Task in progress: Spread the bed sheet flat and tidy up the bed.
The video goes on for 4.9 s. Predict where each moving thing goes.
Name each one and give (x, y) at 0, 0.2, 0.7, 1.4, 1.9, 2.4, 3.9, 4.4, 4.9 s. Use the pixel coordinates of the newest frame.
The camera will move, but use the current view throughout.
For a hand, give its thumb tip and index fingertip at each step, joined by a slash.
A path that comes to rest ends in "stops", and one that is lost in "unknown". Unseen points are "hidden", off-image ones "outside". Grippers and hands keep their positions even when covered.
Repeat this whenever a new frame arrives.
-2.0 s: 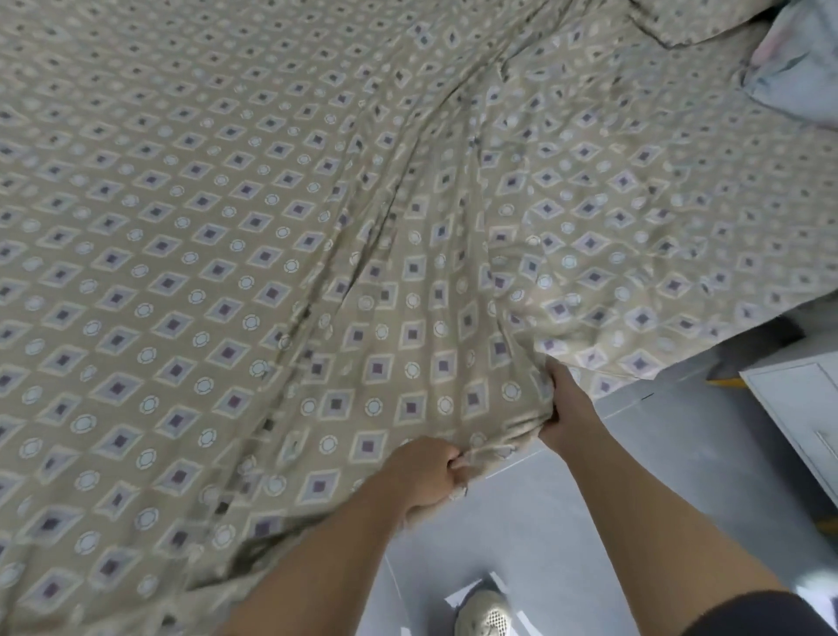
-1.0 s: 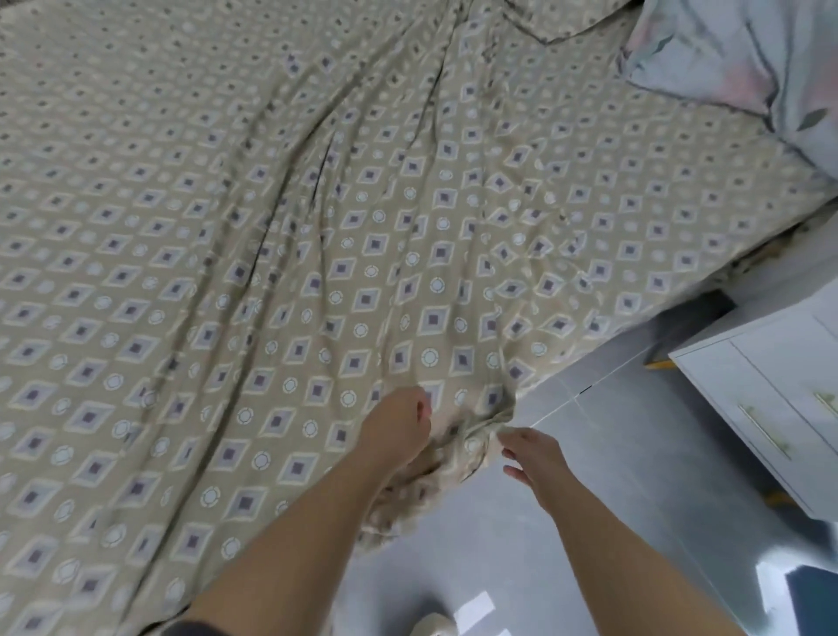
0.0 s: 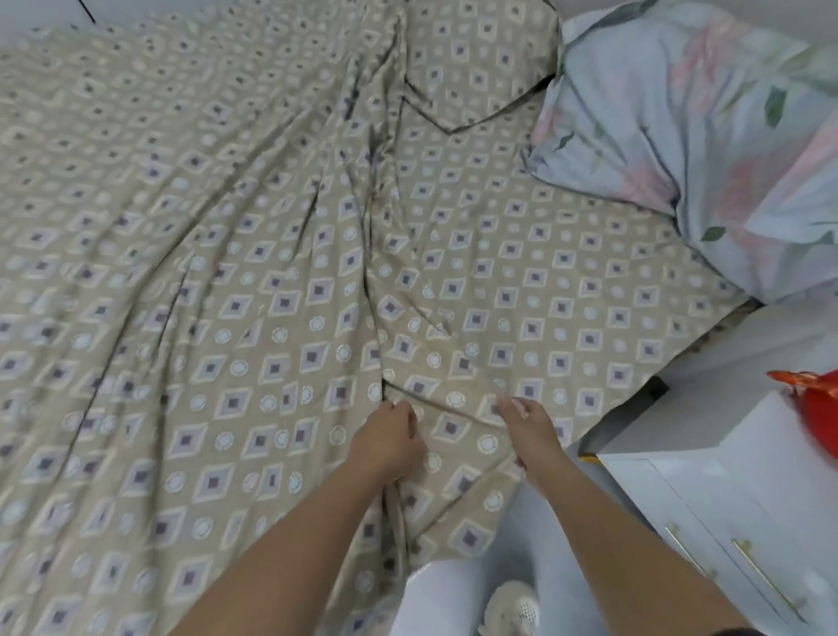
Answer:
beige diamond-patterned bed sheet: (236, 328) (274, 305) (405, 242) (493, 158) (481, 163) (468, 156) (467, 149) (462, 139) (487, 77)
left hand: (414, 430)/(411, 425) (444, 404)/(429, 390) (559, 342)/(547, 329) (575, 234)/(600, 201) (563, 243)/(598, 210) (578, 220)/(563, 220) (574, 202)/(570, 200) (574, 200)/(565, 203) (642, 130)/(641, 131)
right hand: (495, 396)/(503, 399) (571, 390)/(580, 395) (748, 289)/(756, 293) (701, 258)/(698, 253) (658, 221)/(641, 222) (708, 193)/(695, 201) (639, 190)/(631, 195) (643, 208)/(634, 200) (782, 64)/(783, 58)

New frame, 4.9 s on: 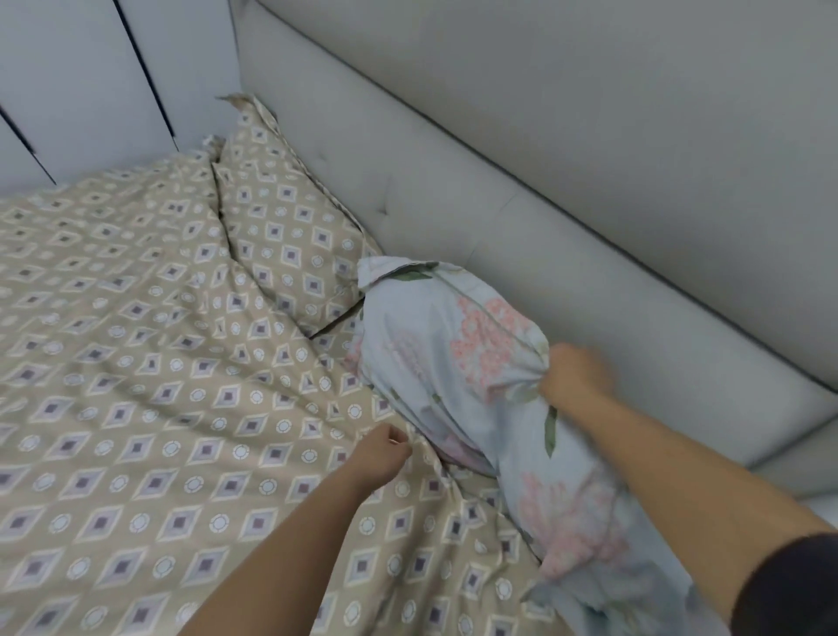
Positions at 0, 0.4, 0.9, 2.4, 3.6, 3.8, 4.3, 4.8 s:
beige diamond-patterned bed sheet: (170, 420) (170, 420) (170, 420) (467, 592) outside outside outside outside
light blue floral pillow: (511, 420) (473, 338) (199, 380) (238, 469) stops
left hand: (406, 444)/(407, 443) (400, 321)/(403, 318) (163, 368)/(150, 372) (454, 529)/(459, 520) outside outside (450, 635)/(458, 633) (425, 577)/(425, 581)
right hand: (546, 378)/(553, 359) (500, 170)/(496, 171) (152, 452)/(133, 404) (569, 583)/(570, 545) outside outside (573, 624)/(597, 610) outside

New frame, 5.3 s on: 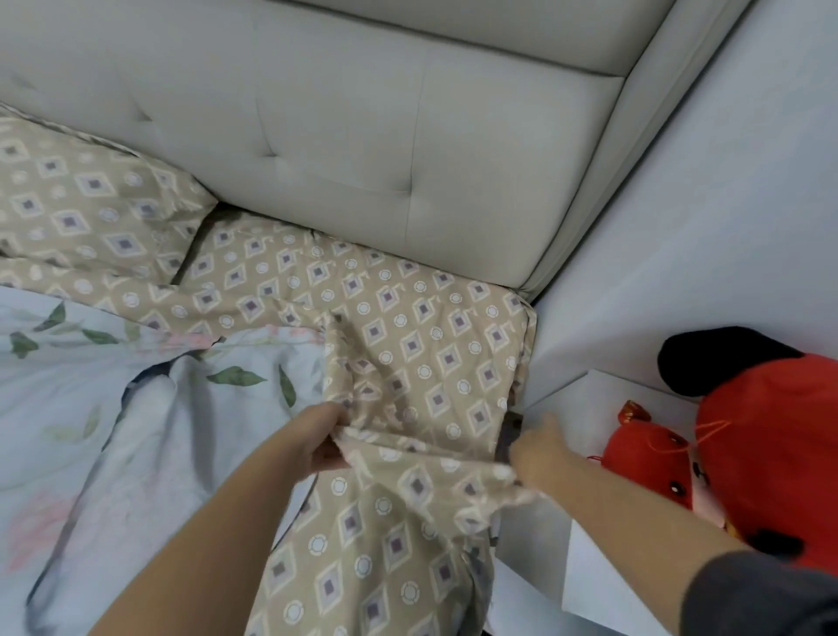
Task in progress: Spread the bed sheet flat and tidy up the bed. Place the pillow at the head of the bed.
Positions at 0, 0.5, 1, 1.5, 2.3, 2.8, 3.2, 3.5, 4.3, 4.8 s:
beige diamond-patterned bed sheet: (393, 511) (419, 490) (409, 452) outside stops
light blue floral pillow: (118, 452) (118, 452) (118, 452) (118, 452) (86, 445) (152, 293) (262, 292) (340, 277) (260, 229) (260, 229)
left hand: (346, 432)/(357, 429) (417, 392)/(416, 383) (340, 419)/(352, 418) (171, 433)/(177, 426) outside (134, 348)/(148, 354) (161, 341)/(203, 332) (299, 331)/(299, 332) (112, 494)/(72, 473) (40, 461)/outside
right hand: (521, 461)/(525, 459) (527, 391)/(534, 371) (490, 347)/(492, 342) (329, 362)/(327, 338) (111, 382)/(126, 363) (153, 239)/(162, 221) (249, 198)/(238, 196) (399, 208)/(404, 215) (136, 387)/(104, 380) (114, 322)/(122, 293)

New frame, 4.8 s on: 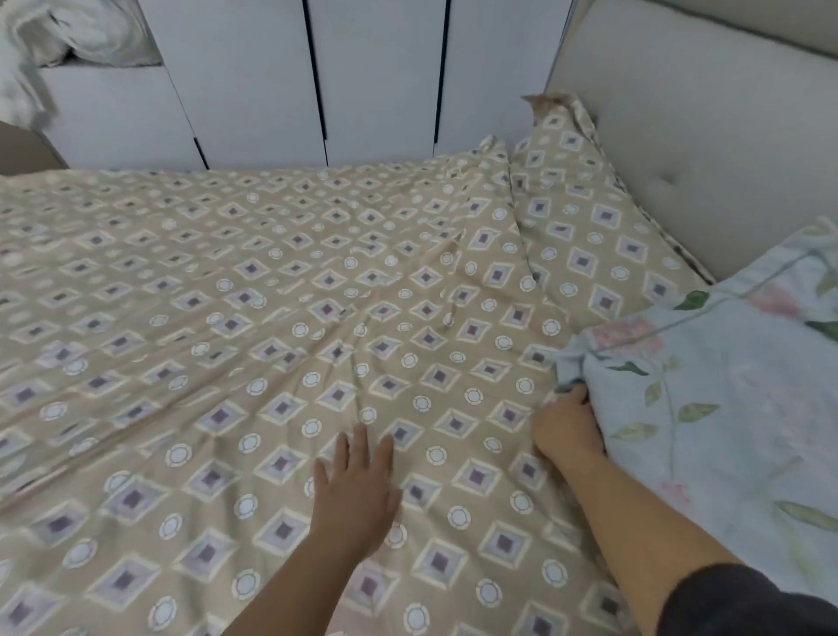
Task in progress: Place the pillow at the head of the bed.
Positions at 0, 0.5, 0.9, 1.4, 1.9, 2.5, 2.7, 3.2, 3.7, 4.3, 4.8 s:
beige diamond-patterned pillow: (589, 229) (589, 229) (589, 229) (627, 179) (607, 86) (395, 126) (267, 276) (268, 408) (202, 255) (81, 443) (129, 408)
left hand: (397, 478)/(387, 426) (496, 441)/(480, 370) (505, 449)/(490, 374) (516, 351)/(484, 327) (544, 122)/(539, 206) outside (77, 166)/(89, 193) (107, 402)/(110, 392) outside outside (170, 390)/(151, 349)
right hand: (553, 413)/(578, 390) (594, 289)/(599, 269) (602, 275)/(666, 259) (672, 124)/(694, 119) outside outside (324, 126)/(348, 129) (296, 386)/(340, 366) (211, 113)/(256, 60) (116, 405)/(137, 374) (368, 368)/(355, 356)

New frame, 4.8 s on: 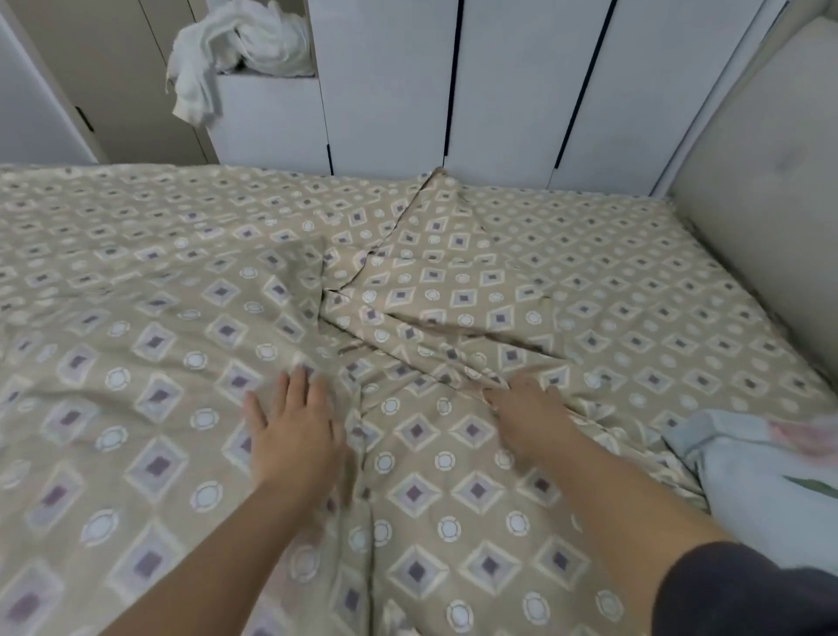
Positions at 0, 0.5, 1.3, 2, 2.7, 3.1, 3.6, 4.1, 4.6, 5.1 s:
beige diamond-patterned bed sheet: (393, 393) (448, 351) (438, 374) stops
light blue floral pillow: (773, 485) (773, 485) outside outside outside outside outside stops
left hand: (334, 405)/(318, 359) (595, 409)/(555, 354) (607, 415)/(567, 366) (597, 418)/(568, 364) (704, 482)/(699, 442) unknown
right hand: (511, 412)/(492, 394) (817, 308)/(832, 286) (800, 482)/(825, 492) (774, 477)/(743, 487) outside outside outside/(739, 608) outside unknown

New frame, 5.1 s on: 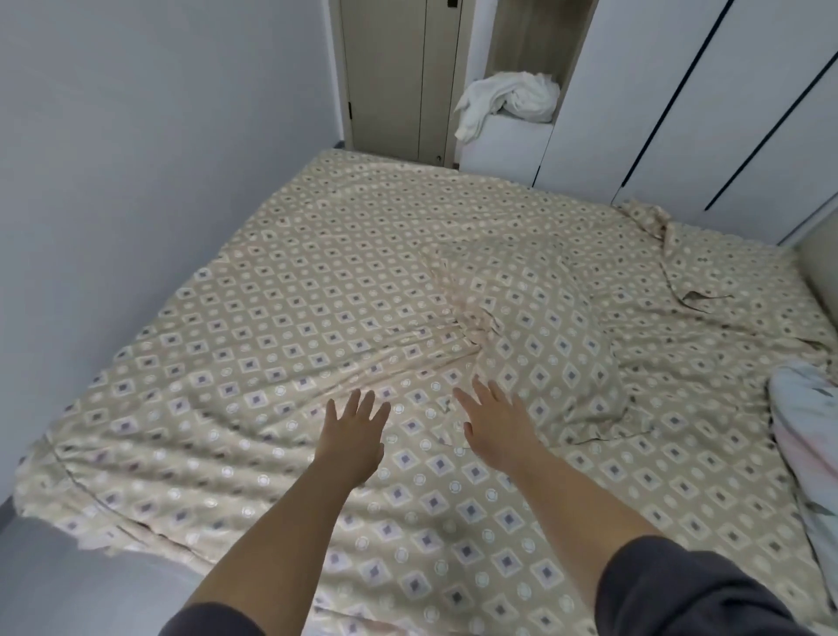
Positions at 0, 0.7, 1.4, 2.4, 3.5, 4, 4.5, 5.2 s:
beige diamond-patterned bed sheet: (380, 367) (380, 367) (512, 503) (552, 540) (575, 562) (608, 569) (623, 574) (539, 536)
left hand: (381, 437)/(385, 395) outside/(479, 620) outside outside outside outside outside outside
right hand: (468, 418)/(458, 383) (526, 618)/(514, 575) outside outside outside outside outside outside

